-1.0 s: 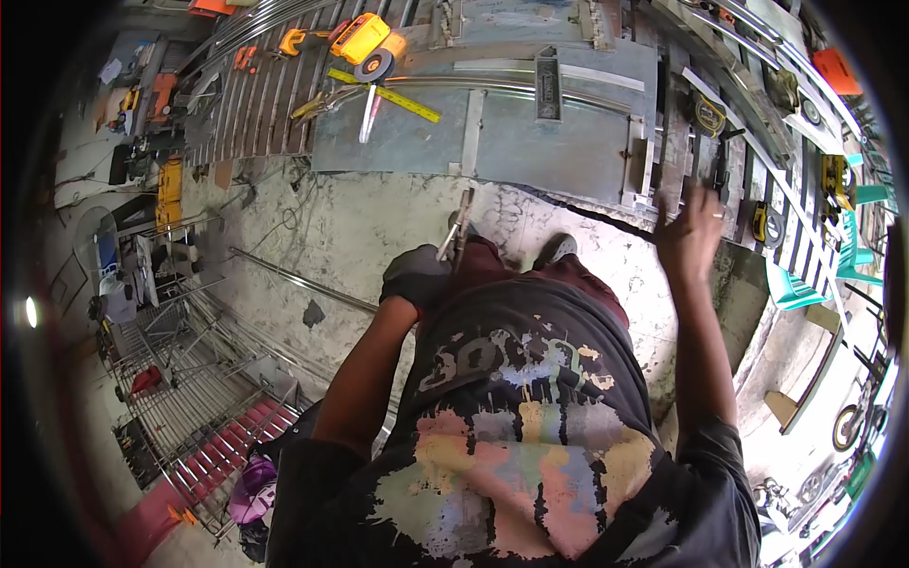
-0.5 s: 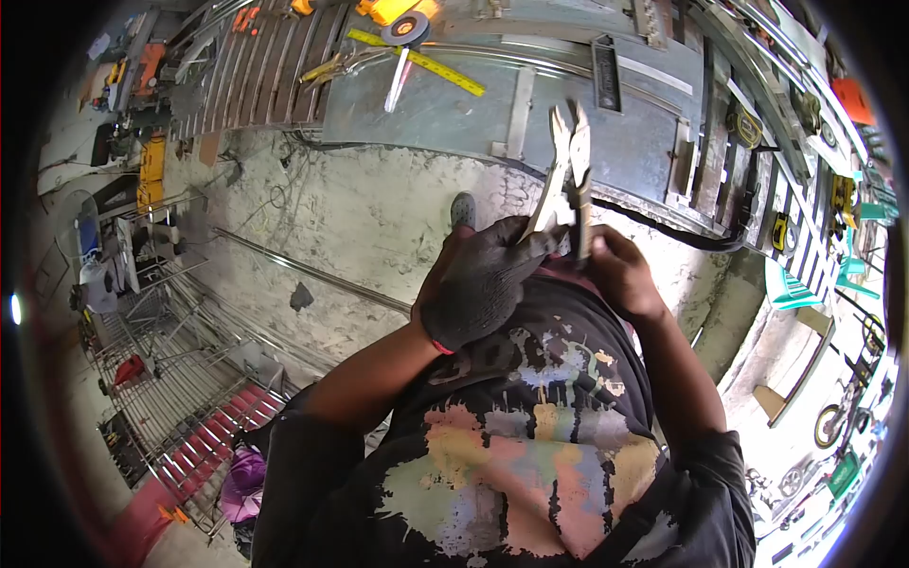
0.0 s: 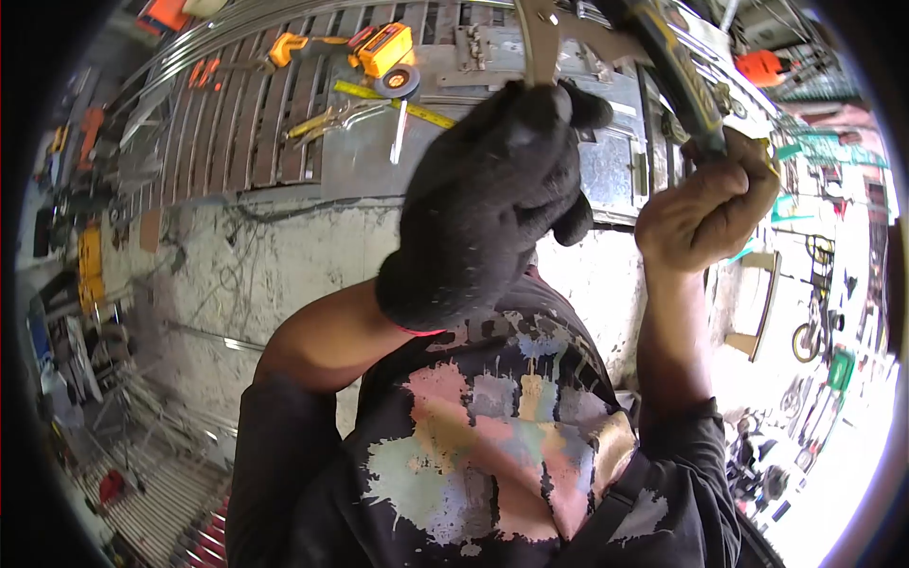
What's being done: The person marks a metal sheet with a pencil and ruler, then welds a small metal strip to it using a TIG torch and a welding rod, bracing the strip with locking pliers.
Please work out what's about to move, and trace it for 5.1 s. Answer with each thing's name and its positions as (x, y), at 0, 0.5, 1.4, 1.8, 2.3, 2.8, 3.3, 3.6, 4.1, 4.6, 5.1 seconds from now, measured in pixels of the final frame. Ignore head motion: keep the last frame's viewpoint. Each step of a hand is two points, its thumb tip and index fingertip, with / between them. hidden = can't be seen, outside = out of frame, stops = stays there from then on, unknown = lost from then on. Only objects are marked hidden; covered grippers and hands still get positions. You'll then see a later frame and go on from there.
silver locking pliers: (604, 40) (723, 68) (627, 179) (565, 265) (556, 238) (547, 236) (548, 237) (550, 237) (550, 236) (534, 230) (534, 234)
left hand: (531, 88)/(602, 108) (585, 22)/(726, 93) (625, 286)/(618, 245) (534, 237)/(531, 234) (521, 204)/(525, 207) (517, 201)/(518, 206) (516, 199)/(519, 209) (517, 199)/(520, 208) (518, 201)/(519, 207) (492, 202)/(506, 201) (488, 248)/(483, 234)
right hand: (729, 163)/(721, 136) (824, 237)/(824, 191) (613, 243)/(584, 183) (566, 269)/(550, 260) (550, 241)/(540, 240) (540, 242)/(532, 244) (540, 246)/(532, 243) (539, 244)/(537, 239) (537, 245)/(540, 246) (572, 233)/(575, 223) (681, 187)/(701, 194)

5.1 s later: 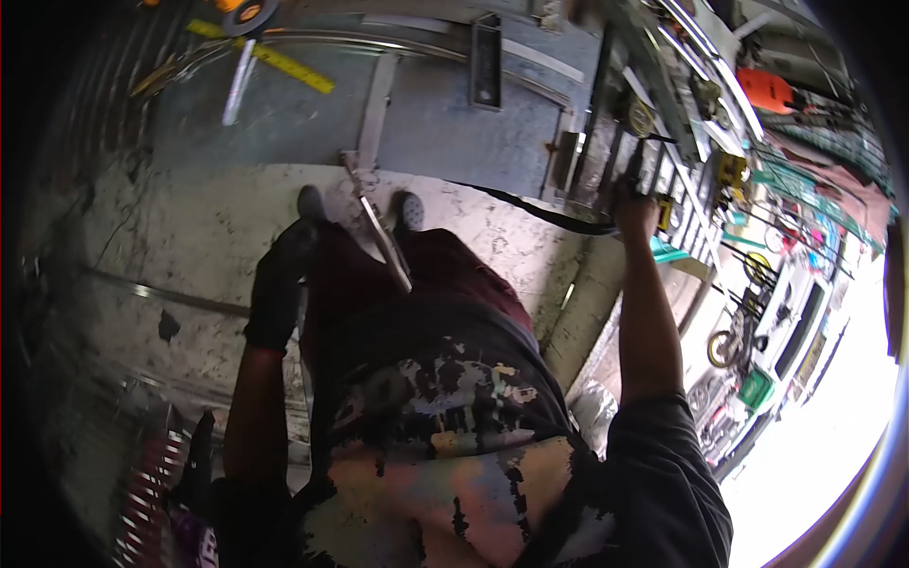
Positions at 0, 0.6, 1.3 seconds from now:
silver locking pliers: (376, 224) (378, 222) (402, 194)
black TIG welding torch: (632, 173) (725, 164) (370, 132)
left hand: (305, 245)/(311, 219) (372, 263)/(357, 233) (395, 262)/(379, 224)
right hand: (618, 184)/(642, 198) (696, 202)/(725, 192) (399, 162)/(379, 105)

